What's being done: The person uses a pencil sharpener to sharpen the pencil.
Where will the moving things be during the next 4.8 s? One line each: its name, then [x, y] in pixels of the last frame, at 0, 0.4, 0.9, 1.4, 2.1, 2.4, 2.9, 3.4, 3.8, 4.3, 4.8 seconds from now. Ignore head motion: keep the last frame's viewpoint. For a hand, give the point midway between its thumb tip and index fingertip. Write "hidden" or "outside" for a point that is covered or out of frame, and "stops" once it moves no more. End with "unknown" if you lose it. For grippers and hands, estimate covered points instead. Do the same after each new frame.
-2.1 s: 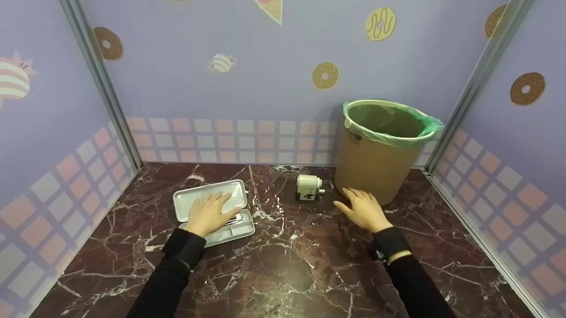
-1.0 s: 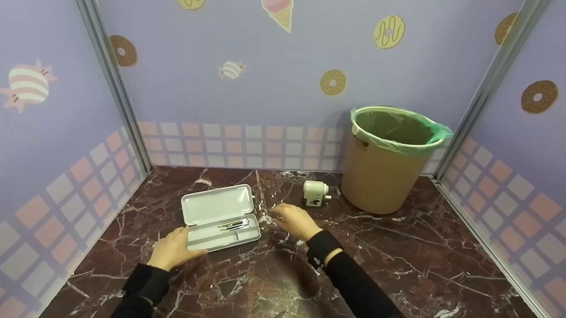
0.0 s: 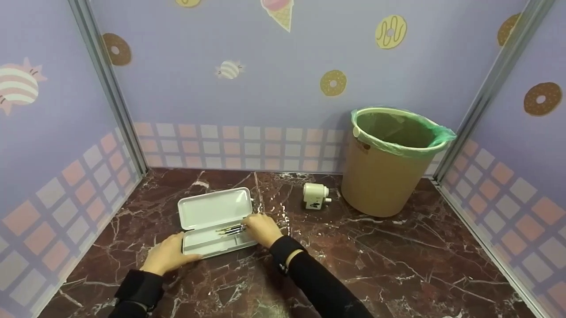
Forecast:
short yellow pencil: [229, 229] [229, 229] [229, 229] [231, 228] [232, 228] [232, 228] [234, 227] [239, 223] [249, 219] [282, 210] [303, 215]
right hand: [243, 224] [243, 224] [241, 223] [242, 223] [242, 220] [242, 221] [245, 221] [244, 221] [254, 220] [283, 215] [301, 223]

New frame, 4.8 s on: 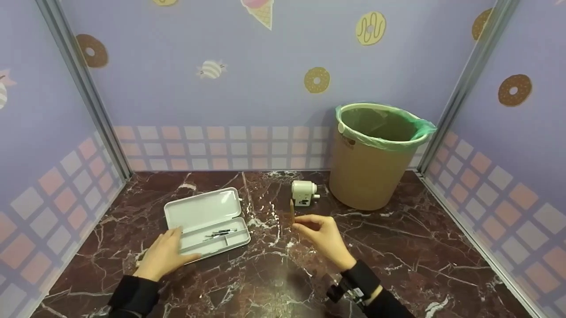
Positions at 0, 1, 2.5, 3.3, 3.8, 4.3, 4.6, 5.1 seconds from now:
short yellow pencil: [292, 212] [306, 224] [305, 233] [305, 240] [302, 242] [300, 246] stops
left hand: [190, 237] [296, 224] [297, 232] [295, 236] [292, 239] [289, 243] [287, 244] [283, 245]
right hand: [290, 220] [303, 232] [307, 234] [306, 238] [308, 239] [309, 242] [308, 243] [313, 226]

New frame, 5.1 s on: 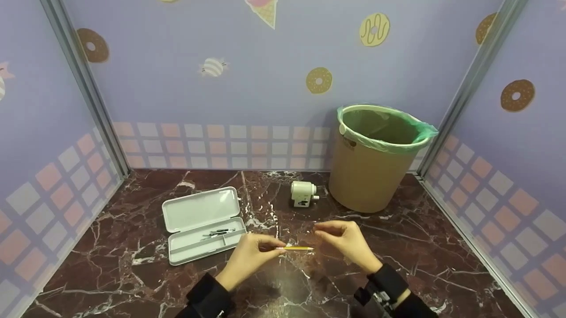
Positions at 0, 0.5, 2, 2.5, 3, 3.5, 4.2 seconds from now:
short yellow pencil: [296, 248] [297, 250] [292, 248] [291, 249] [288, 251] [288, 256] [290, 262]
white hand-crank pencil sharpener: [302, 194] [302, 194] [300, 196] [307, 212] [320, 245] [321, 265] [313, 269]
left hand: [282, 246] [283, 248] [277, 246] [276, 247] [274, 248] [275, 253] [278, 258]
right hand: [312, 228] [309, 197] [299, 190] [307, 206] [319, 239] [319, 258] [312, 262]

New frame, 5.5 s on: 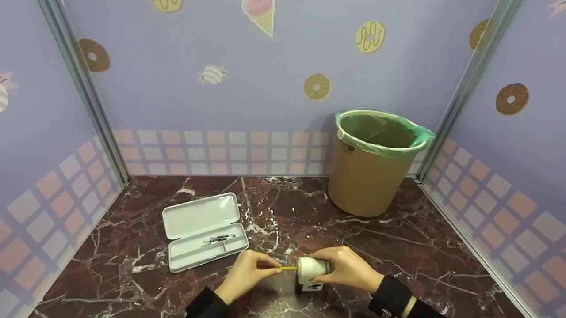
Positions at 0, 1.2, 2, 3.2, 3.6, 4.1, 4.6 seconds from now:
left hand: [278, 266] [279, 265] [286, 267] [291, 265] [298, 273] stops

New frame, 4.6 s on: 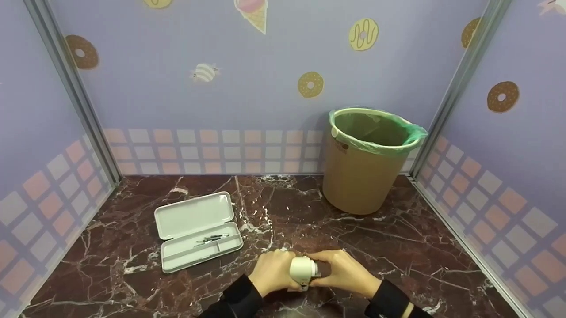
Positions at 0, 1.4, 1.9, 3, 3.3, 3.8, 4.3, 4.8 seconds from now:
right hand: [305, 267] [313, 279] [313, 281] [314, 288] [315, 288] [317, 289] [317, 288] [320, 276]

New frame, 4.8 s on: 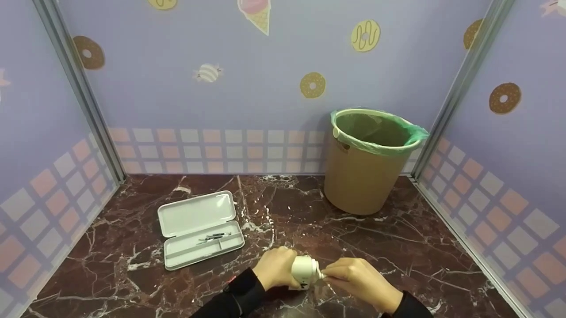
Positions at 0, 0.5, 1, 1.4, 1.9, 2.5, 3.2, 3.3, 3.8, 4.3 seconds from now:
right hand: [320, 274] [321, 265] [320, 258] [319, 253] [318, 250] [318, 247] [315, 244] [314, 245] [314, 252] [316, 263]

